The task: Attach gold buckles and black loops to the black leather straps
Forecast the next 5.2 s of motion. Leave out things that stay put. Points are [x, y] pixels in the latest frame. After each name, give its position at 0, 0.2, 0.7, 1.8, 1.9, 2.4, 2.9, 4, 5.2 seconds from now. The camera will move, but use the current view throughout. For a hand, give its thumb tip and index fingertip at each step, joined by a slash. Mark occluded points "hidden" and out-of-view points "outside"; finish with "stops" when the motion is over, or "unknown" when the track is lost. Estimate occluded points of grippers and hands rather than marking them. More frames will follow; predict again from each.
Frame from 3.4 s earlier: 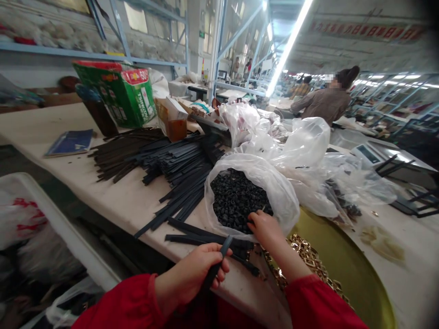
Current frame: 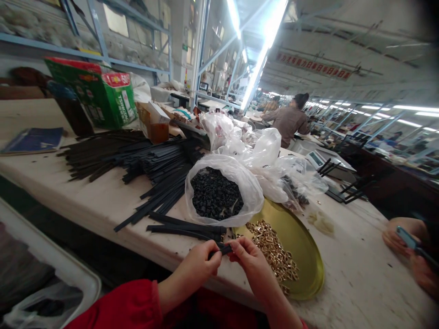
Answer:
black leather strap: [213, 254] [214, 257] [213, 257] [208, 254] [209, 249] [205, 240] [201, 232] [207, 255] [208, 261]
gold buckle: [230, 245] [224, 249] [216, 254] [205, 253] [206, 250] [200, 238] hidden hidden [210, 261]
small black loop: hidden hidden hidden hidden hidden hidden hidden [220, 246] [218, 263]
left hand: [220, 254]/[219, 263] [221, 256]/[222, 266] [218, 260]/[216, 266] [213, 258]/[202, 262] [209, 253]/[203, 261] [204, 240]/[206, 237] [202, 233]/[199, 239] [212, 254]/[211, 262] [206, 263]/[208, 250]
right hand: [232, 242]/[231, 247] [228, 248]/[228, 246] [220, 253]/[218, 255] [210, 256]/[212, 262] [210, 251]/[211, 255] [209, 236]/[207, 242] [226, 209]/[226, 209] [225, 243]/[220, 245] [227, 256]/[216, 263]

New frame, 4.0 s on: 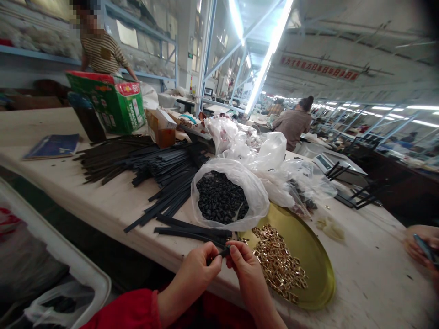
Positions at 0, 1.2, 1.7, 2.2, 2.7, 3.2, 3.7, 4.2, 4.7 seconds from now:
black leather strap: [214, 258] [215, 263] [207, 275] [210, 278] [212, 284] [210, 292] [208, 307] [205, 312] [205, 314]
gold buckle: hidden [217, 264] [224, 275] [233, 272] [232, 282] [231, 290] [229, 303] hidden hidden
small black loop: [227, 249] [225, 266] [212, 287] [219, 278] [219, 283] [215, 291] [213, 305] [210, 311] [211, 314]
left hand: [219, 257]/[218, 265] [213, 265]/[215, 253] [217, 274]/[211, 265] [215, 289]/[225, 286] [214, 288]/[218, 293] [213, 294]/[213, 297] [210, 307]/[210, 317] [206, 313]/outside [207, 314]/outside
right hand: [232, 246]/[227, 249] [234, 259]/[223, 266] [219, 280]/[224, 278] [224, 269]/[226, 273] [220, 283]/[221, 282] [220, 284]/[221, 290] [218, 301]/[218, 310] [217, 311]/[214, 318] [220, 315]/[212, 304]

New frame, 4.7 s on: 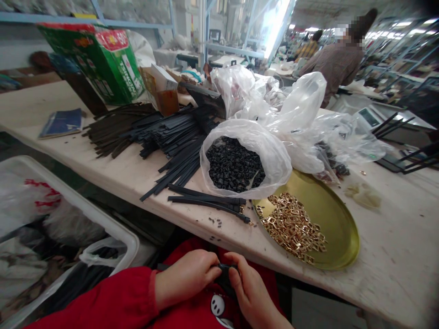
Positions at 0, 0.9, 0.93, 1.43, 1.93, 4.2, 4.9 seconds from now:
black leather strap: [218, 269] [214, 289] [214, 290] [215, 296] [218, 290] [199, 199] [199, 199]
black leather strap: hidden hidden hidden hidden hidden [169, 215] [181, 220]
small black loop: [224, 269] [220, 289] [220, 290] [219, 295] [222, 290] hidden hidden
left hand: [220, 269]/[219, 279] [215, 290]/[215, 298] [215, 291]/[214, 299] [214, 299]/[214, 305] [217, 294]/[215, 303] [187, 184]/[194, 189] [191, 208]/[203, 202]
right hand: [232, 270]/[225, 261] [228, 290]/[225, 293] [228, 290]/[225, 294] [225, 300]/[222, 298] [228, 293]/[224, 299] unknown

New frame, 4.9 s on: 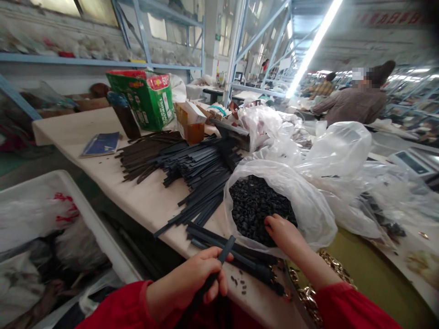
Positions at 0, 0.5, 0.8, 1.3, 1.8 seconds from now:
black leather strap: [207, 284] [214, 301] [223, 288] [241, 322] outside
small black loop: hidden [275, 232] [262, 268] [259, 319] hidden
left hand: [221, 271]/[232, 260] [229, 275]/[240, 275] [244, 287]/[244, 296] outside outside
right hand: [269, 226]/[266, 228] [274, 232]/[275, 233] [267, 271]/[265, 266] [259, 326]/[257, 310] [269, 310]/[265, 306]

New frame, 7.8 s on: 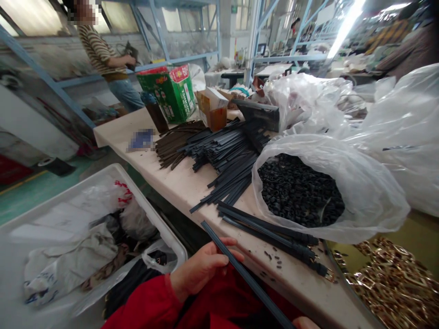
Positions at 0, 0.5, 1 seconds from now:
black leather strap: [247, 277] [241, 271] [250, 282]

